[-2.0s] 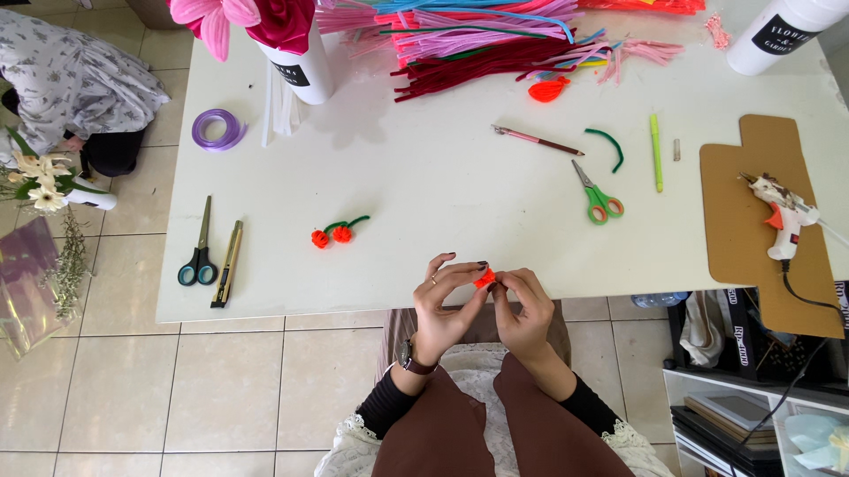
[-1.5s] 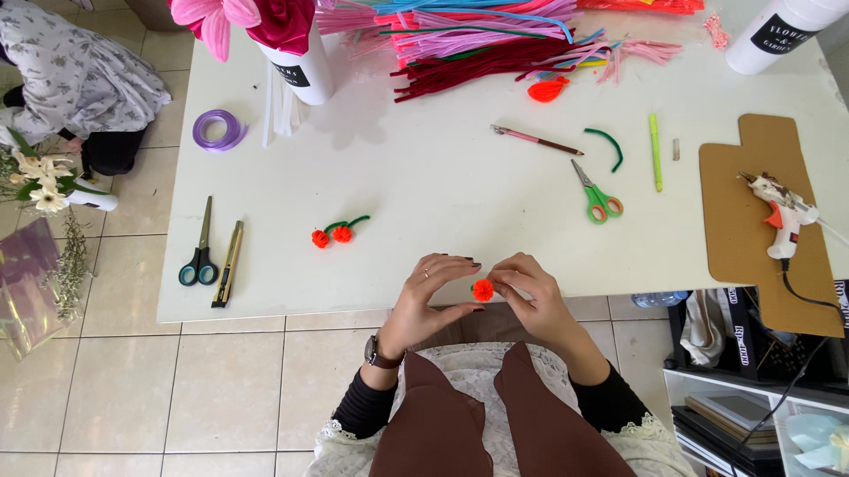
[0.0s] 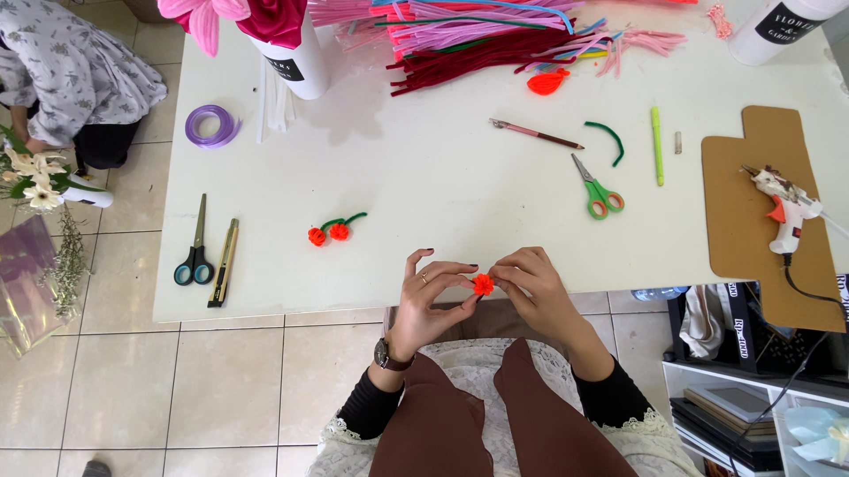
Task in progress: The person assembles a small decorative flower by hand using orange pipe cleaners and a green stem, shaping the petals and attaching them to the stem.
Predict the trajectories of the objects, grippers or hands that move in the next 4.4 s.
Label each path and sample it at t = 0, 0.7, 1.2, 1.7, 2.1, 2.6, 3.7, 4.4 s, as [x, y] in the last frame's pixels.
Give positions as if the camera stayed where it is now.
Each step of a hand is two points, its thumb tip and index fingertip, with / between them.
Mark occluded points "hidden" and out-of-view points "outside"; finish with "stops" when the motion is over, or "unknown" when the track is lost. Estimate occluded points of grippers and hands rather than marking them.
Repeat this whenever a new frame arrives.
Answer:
orange pipe cleaner flower with green stem: [483, 284] [480, 288] [476, 289] [482, 287] [481, 285] [474, 265] [489, 265] [483, 264]
left hand: [478, 294]/[471, 288] [484, 304]/[482, 277] [478, 297]/[478, 283] [480, 300]/[478, 278] [488, 307]/[480, 260] [472, 276]/[466, 260] [485, 277]/[482, 263] [479, 274]/[482, 271]
right hand: [495, 280]/[490, 276] [492, 282]/[488, 282] [490, 282]/[485, 284] [489, 283]/[486, 284] [489, 282]/[483, 280] [477, 266]/[478, 267] [486, 277]/[481, 264] [482, 284]/[482, 279]

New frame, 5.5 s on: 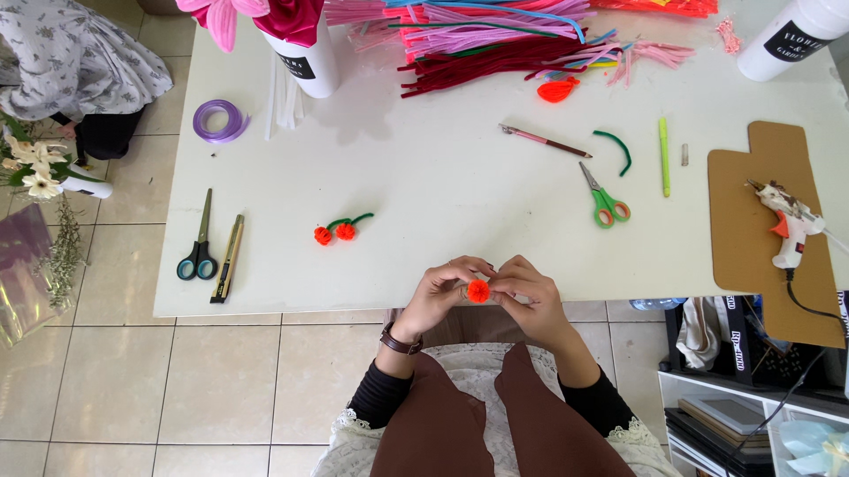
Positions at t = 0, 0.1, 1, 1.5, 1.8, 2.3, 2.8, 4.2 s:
orange pipe cleaner flower with green stem: [478, 290] [474, 292] [479, 296] [478, 295] [481, 299] [482, 301] [484, 298] [494, 320]
left hand: [479, 291]/[482, 294] [475, 288]/[477, 293] [479, 286]/[480, 293] [481, 286]/[482, 292] [483, 288]/[486, 292] [484, 290]/[486, 293] [483, 289]/[485, 296] [488, 315]/[493, 319]
right hand: [486, 292]/[485, 291] [493, 290]/[494, 276] [463, 301]/[477, 271] [474, 304]/[482, 288] [465, 308]/[478, 281] [469, 304]/[478, 286] [470, 300]/[480, 284] [485, 328]/[481, 311]

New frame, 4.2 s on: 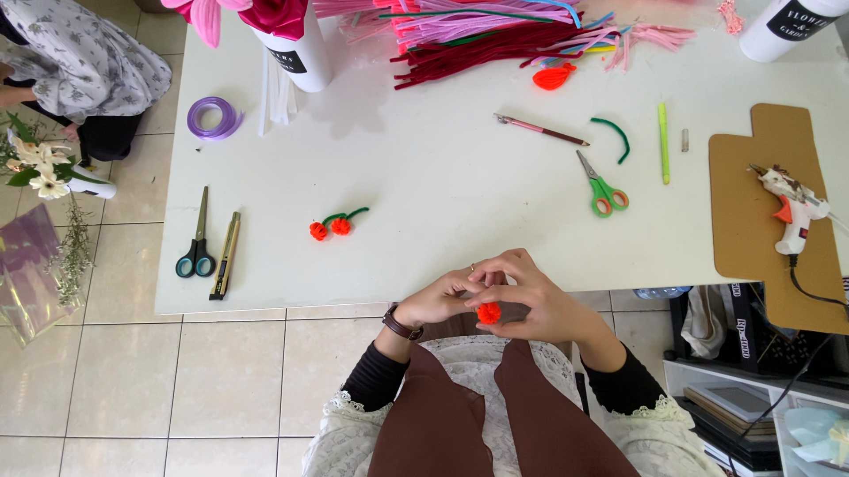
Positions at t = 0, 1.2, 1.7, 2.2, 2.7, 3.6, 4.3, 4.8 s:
orange pipe cleaner flower with green stem: [488, 313] [479, 283] [476, 280] [482, 291] [483, 290] [469, 273] [323, 238] [342, 231]
orange pipe cleaner flower with green stem: [341, 225] [341, 225] [341, 225] [341, 225] [341, 225] [341, 225] [354, 211] [346, 212]
left hand: [483, 308]/[489, 312] [478, 272]/[482, 278] [474, 271]/[477, 279] [484, 282]/[485, 286] [484, 282]/[488, 288] [470, 272]/[474, 276] [327, 250]/[327, 243] [342, 236]/[338, 231]
right hand: [477, 321]/[473, 304] [472, 283]/[475, 274] [464, 296]/[485, 247] [477, 300]/[477, 279] [475, 310]/[476, 262] [487, 281]/[481, 273] [371, 208]/[366, 203] [365, 203]/[369, 203]

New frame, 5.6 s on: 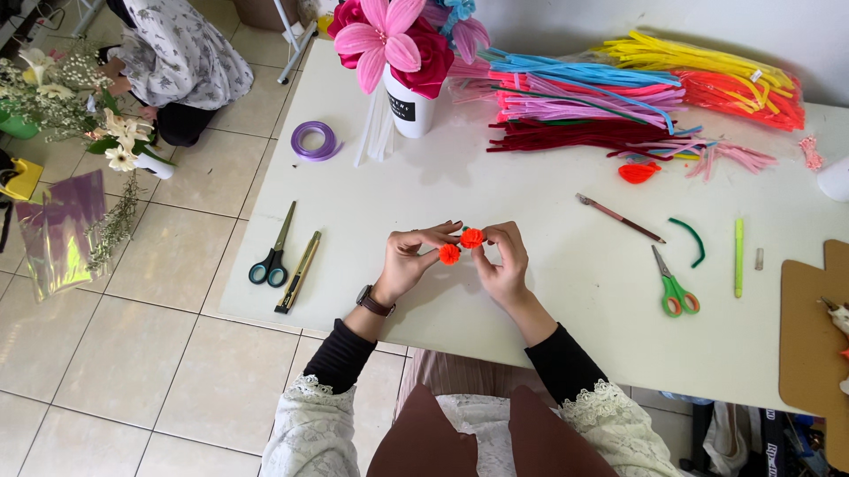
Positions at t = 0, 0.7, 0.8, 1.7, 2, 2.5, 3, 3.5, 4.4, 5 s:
orange pipe cleaner flower with green stem: [450, 253] [444, 248] [444, 247] [453, 216] [441, 224] [452, 227] [456, 231] [449, 214] [451, 230] [451, 230]
orange pipe cleaner flower with green stem: [471, 238] [463, 242] [463, 242] [477, 208] [483, 234] [474, 226] [487, 210] [489, 214] [467, 234] [469, 246]
left hand: [454, 252]/[452, 252] [450, 243]/[447, 242] [450, 243]/[448, 242] [450, 231]/[448, 223] [450, 230]/[452, 226] [444, 235]/[448, 228] [449, 239]/[453, 231] [437, 224]/[438, 217] [466, 252]/[465, 218] [458, 249]/[463, 241]
right hand: [476, 238]/[478, 238] [465, 252]/[467, 250] [464, 252]/[467, 249] [474, 233]/[475, 224] [469, 234]/[475, 230] [473, 238]/[475, 237] [466, 234]/[466, 229] [475, 229]/[477, 224] [468, 236]/[467, 236] [467, 245]/[469, 245]

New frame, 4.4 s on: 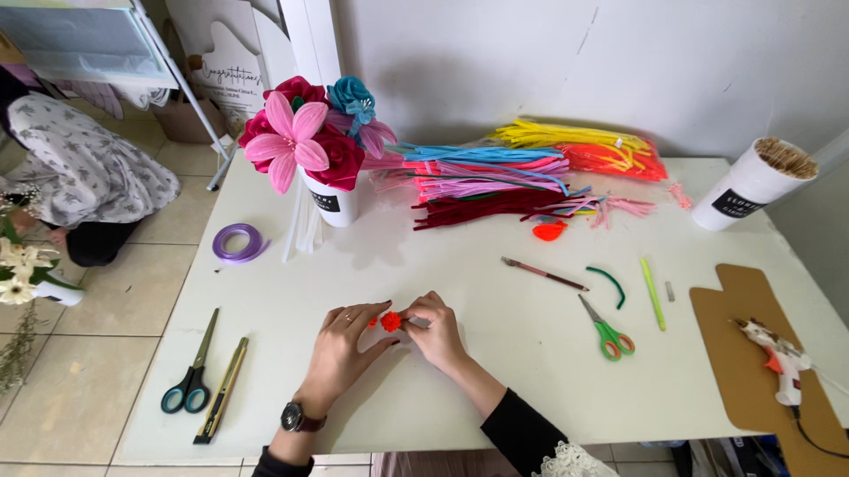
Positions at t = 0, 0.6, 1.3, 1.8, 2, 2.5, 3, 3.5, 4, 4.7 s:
left hand: [395, 339]/[387, 305] [387, 337]/[390, 328] [393, 342]/[392, 321] [390, 343]/[390, 333] [390, 342]/[391, 335] [392, 348]/[390, 317] stops
right hand: [398, 321]/[396, 321] [399, 331]/[400, 330] [400, 331]/[399, 333] [401, 336]/[400, 338] stops

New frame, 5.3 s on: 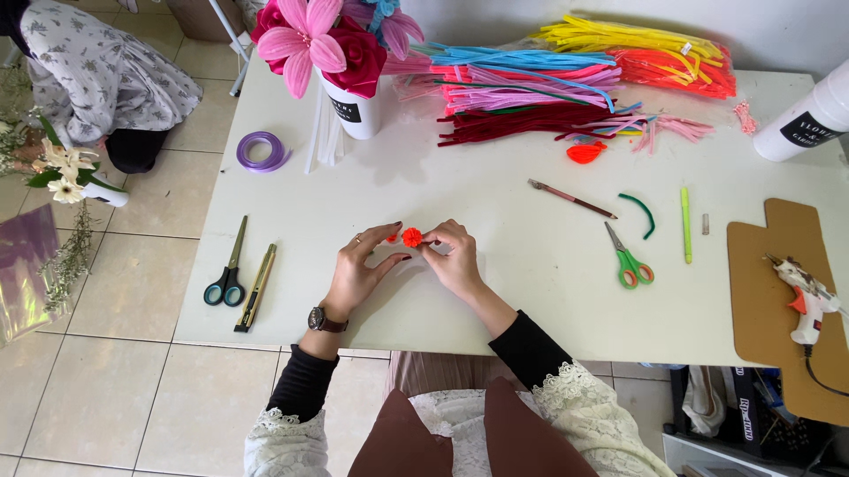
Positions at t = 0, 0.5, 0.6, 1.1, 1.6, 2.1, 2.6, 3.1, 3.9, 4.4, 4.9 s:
orange pipe cleaner flower with green stem: [411, 237] [412, 252] [411, 251] [411, 249] [415, 249] [414, 248] [415, 251] [410, 253] [420, 255] [463, 287] [471, 294]
left hand: [403, 256]/[399, 227] [408, 262]/[411, 244] [408, 261]/[411, 245] [407, 263]/[410, 241] [406, 260]/[408, 248] [407, 259]/[410, 246] [413, 261]/[412, 243] [412, 262]/[410, 248] [420, 270]/[413, 251] [457, 299]/[455, 283] [462, 307]/[463, 294]
right hand: [418, 244]/[418, 246] [424, 249]/[423, 251] [422, 249]/[421, 251] [422, 249]/[421, 251] [426, 251]/[424, 252] [425, 250]/[424, 252] [423, 250]/[424, 254] [419, 253]/[422, 257] [426, 270]/[423, 251] [463, 300]/[464, 279] [473, 307]/[472, 286]

